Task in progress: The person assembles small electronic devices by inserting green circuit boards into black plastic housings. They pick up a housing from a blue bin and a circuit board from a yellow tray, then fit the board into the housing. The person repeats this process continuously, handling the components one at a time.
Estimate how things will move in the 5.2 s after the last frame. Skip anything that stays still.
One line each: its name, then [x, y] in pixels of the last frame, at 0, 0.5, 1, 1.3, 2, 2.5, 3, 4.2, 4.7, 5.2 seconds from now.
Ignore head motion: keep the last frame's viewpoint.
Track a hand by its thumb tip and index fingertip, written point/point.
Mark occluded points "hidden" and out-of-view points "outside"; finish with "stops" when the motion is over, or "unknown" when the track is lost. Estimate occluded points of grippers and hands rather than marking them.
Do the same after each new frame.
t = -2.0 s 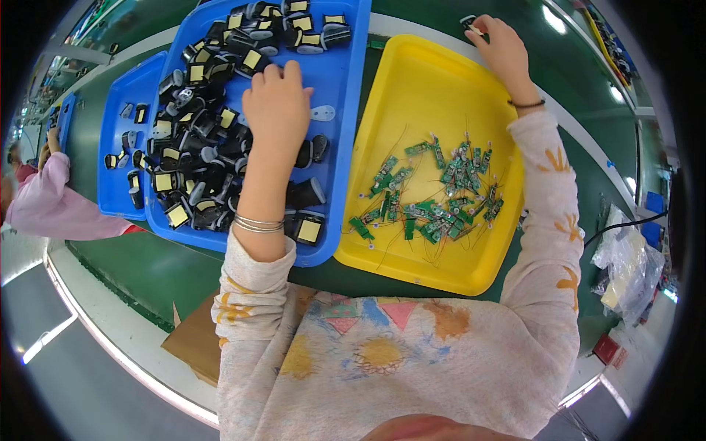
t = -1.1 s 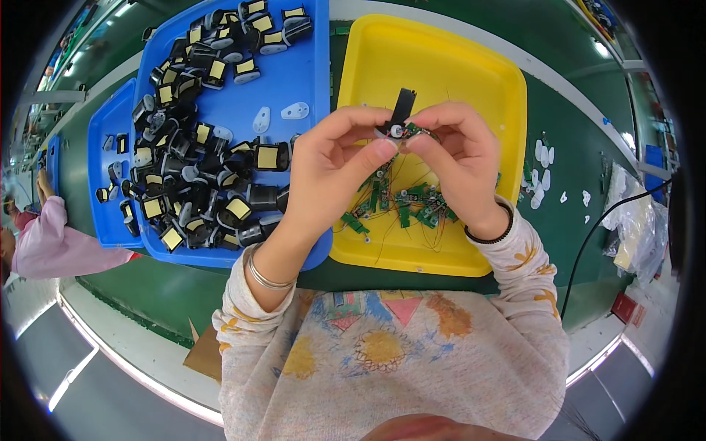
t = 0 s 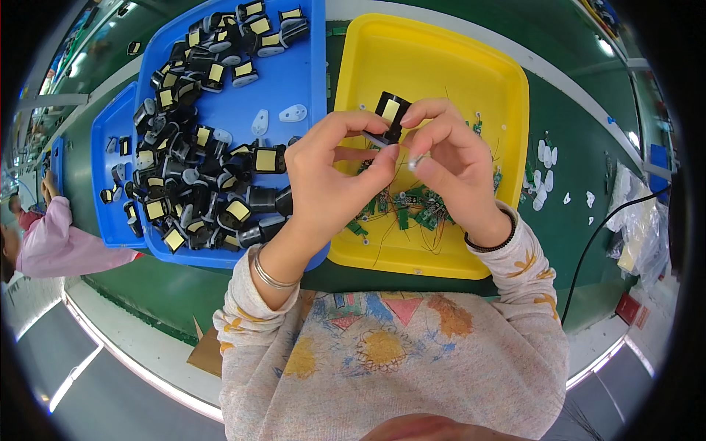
black plastic housing: [388, 118] [398, 118] [395, 114] [396, 120] [386, 128] [387, 124] [376, 142] [386, 140] [386, 129] [388, 130]
green circuit board: [425, 161] [452, 161] [452, 160] [448, 165] [441, 176] [436, 165] [405, 146] [402, 149] [393, 152] [396, 151]
left hand: [390, 150]/[383, 127] [395, 155]/[390, 120] [391, 153]/[388, 121] [391, 155]/[388, 125] [374, 156]/[373, 133] [378, 152]/[377, 127] [373, 140]/[365, 108] [382, 156]/[385, 112] stops
right hand: [412, 161]/[418, 146] [415, 151]/[430, 143] [408, 149]/[423, 144] [403, 157]/[417, 149] [399, 171]/[403, 155] [400, 158]/[401, 147] [410, 157]/[410, 144] [406, 160]/[407, 156] stops

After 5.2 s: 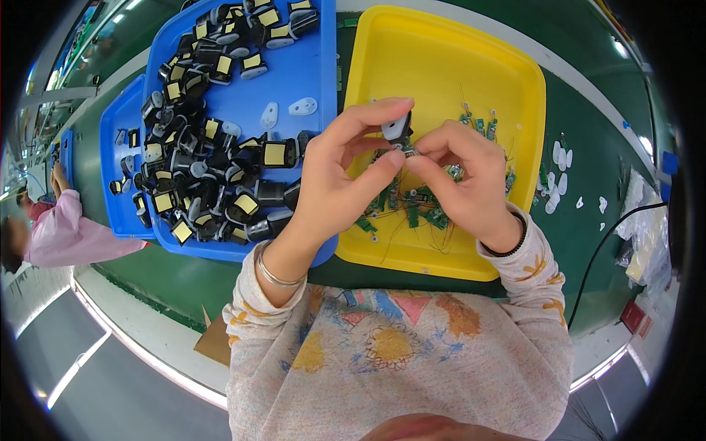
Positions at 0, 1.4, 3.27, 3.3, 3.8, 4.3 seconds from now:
black plastic housing: hidden [350, 74] [404, 123] [405, 124] [401, 118] [379, 135]
green circuit board: hidden hidden [445, 173] [445, 173] [454, 163] [410, 145]
left hand: [394, 157]/[402, 107] [365, 102]/[337, 71] [394, 151]/[397, 129] [393, 151]/[398, 129] [399, 158]/[396, 124] [367, 131]/[364, 100]
right hand: [413, 160]/[424, 156] [382, 120]/[390, 104] [410, 161]/[425, 158] [409, 162]/[422, 158] [411, 154]/[419, 141] [417, 150]/[415, 137]

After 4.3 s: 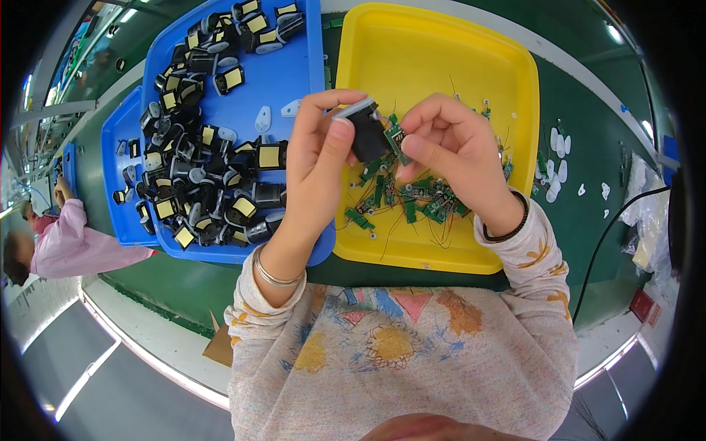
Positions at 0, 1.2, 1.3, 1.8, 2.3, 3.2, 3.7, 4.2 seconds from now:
black plastic housing: [366, 131] [374, 127] [373, 130] [376, 132] [385, 117] outside hidden hidden
green circuit board: [397, 139] [397, 136] [396, 139] [396, 147] [387, 139] outside hidden hidden
black plastic housing: [229, 79] [229, 79] [229, 79] [229, 79] [229, 79] [239, 70] [320, 82] [362, 97]
green circuit board: hidden hidden hidden hidden hidden hidden [371, 171] [404, 129]
left hand: [354, 128]/[350, 98] [376, 142]/[364, 97] [376, 142]/[364, 98] [380, 143]/[374, 102] [383, 149]/[377, 94] [255, 87]/[236, 74] [334, 102]/[316, 87] [367, 120]/[357, 104]
right hand: [405, 143]/[402, 130] [406, 140]/[389, 133] [407, 143]/[389, 136] [401, 149]/[396, 152] [405, 150]/[412, 145] outside [380, 172]/[370, 160] [404, 131]/[398, 122]

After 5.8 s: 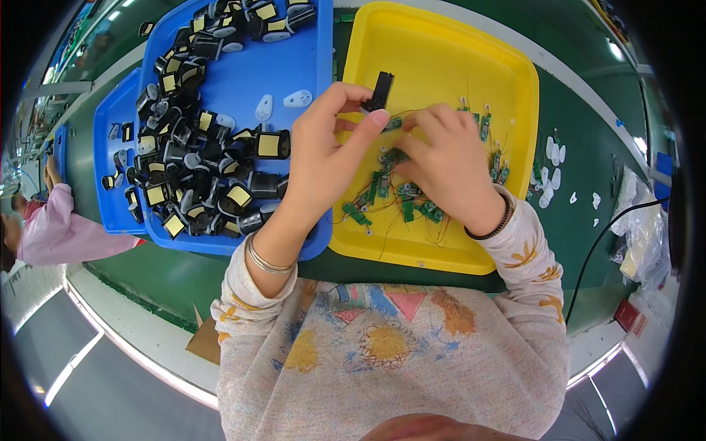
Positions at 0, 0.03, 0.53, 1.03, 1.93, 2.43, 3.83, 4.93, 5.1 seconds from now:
black plastic housing: [381, 93] [381, 93] [387, 94] [405, 103] [403, 105] [420, 122] [399, 117] [409, 113] [413, 116]
green circuit board: hidden hidden [444, 145] [431, 144] hidden hidden [413, 130] [400, 138] [399, 141]
left hand: [379, 115]/[374, 101] [379, 115]/[373, 101] [385, 120]/[377, 103] [401, 130]/[394, 113] [405, 148]/[397, 116] [394, 149]/[397, 129] [386, 126]/[370, 86] [400, 149]/[396, 100] [394, 148]/[393, 99]
right hand: [411, 165]/[409, 142] [410, 166]/[407, 144] [439, 128]/[447, 130] [429, 129]/[427, 114] [432, 144]/[430, 131] [417, 154]/[419, 145] [420, 136]/[418, 126] [410, 152]/[418, 147] [411, 150]/[419, 146]

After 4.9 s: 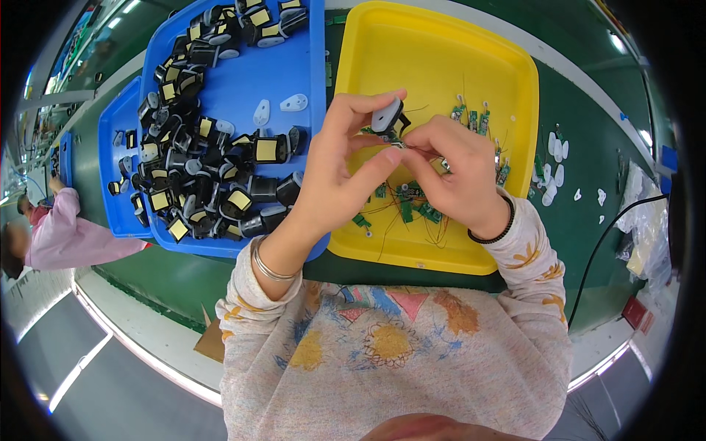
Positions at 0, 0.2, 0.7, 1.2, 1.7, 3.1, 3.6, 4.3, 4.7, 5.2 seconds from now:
black plastic housing: [388, 118] [391, 121] [359, 107] outside outside hidden hidden hidden hidden hidden
green circuit board: [394, 139] [393, 142] [399, 120] outside hidden hidden hidden hidden hidden hidden
green circuit board: hidden hidden hidden [379, 128] [375, 138] hidden hidden [440, 154] [440, 159] [440, 165]
black plastic housing: [297, 139] [297, 139] [295, 137] [294, 135] [318, 109] [366, 115] [375, 114] [379, 119] [363, 137] [362, 138]
left hand: [394, 151]/[388, 101] [388, 150]/[385, 100] [367, 128]/[366, 92] [297, 149]/[291, 133] [329, 111]/[327, 108] [378, 148]/[365, 126] [372, 145]/[366, 124] [380, 156]/[366, 131] [388, 179]/[352, 157] [390, 177]/[353, 160]
right hand: [405, 153]/[413, 148] [406, 151]/[413, 147] [410, 122]/[416, 116] outside [389, 143]/[388, 128] [417, 175]/[402, 153] [410, 180]/[399, 160] [399, 152]/[402, 140] [395, 164]/[396, 152] [393, 166]/[397, 154]

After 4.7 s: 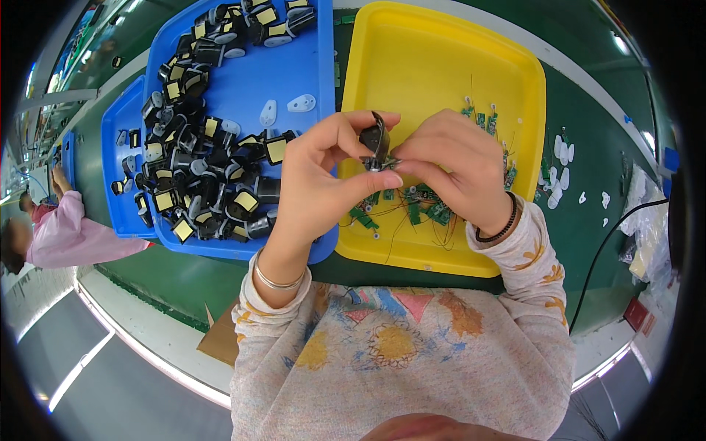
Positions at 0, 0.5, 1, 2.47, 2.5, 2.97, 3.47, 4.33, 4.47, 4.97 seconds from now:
green circuit board: [450, 163] [449, 169] [401, 158] [399, 144] [399, 145] [400, 150] outside hidden hidden hidden
black plastic housing: [375, 140] [374, 142] [366, 149] [410, 130] [410, 131] [380, 149] outside outside stops
black plastic housing: hidden hidden hidden hidden hidden hidden hidden hidden [213, 96] [414, 110]
green circuit board: hidden hidden hidden hidden hidden hidden hidden [383, 187] [390, 168] [447, 145]
left hand: [398, 181]/[362, 160] [400, 179]/[363, 162] [374, 150]/[344, 109] [393, 159]/[401, 106] [391, 159]/[400, 105] [385, 156]/[398, 108] [238, 117]/[213, 117] [216, 116]/[210, 104] [215, 100]/[201, 90] [412, 118]/[393, 118]
right hand: [405, 167]/[406, 155] [403, 169]/[407, 157] [411, 166]/[406, 150] [407, 159]/[412, 151] [408, 159]/[413, 152] [411, 164]/[417, 154] outside [411, 189]/[408, 166] [413, 173]/[412, 152] [462, 117]/[449, 109]

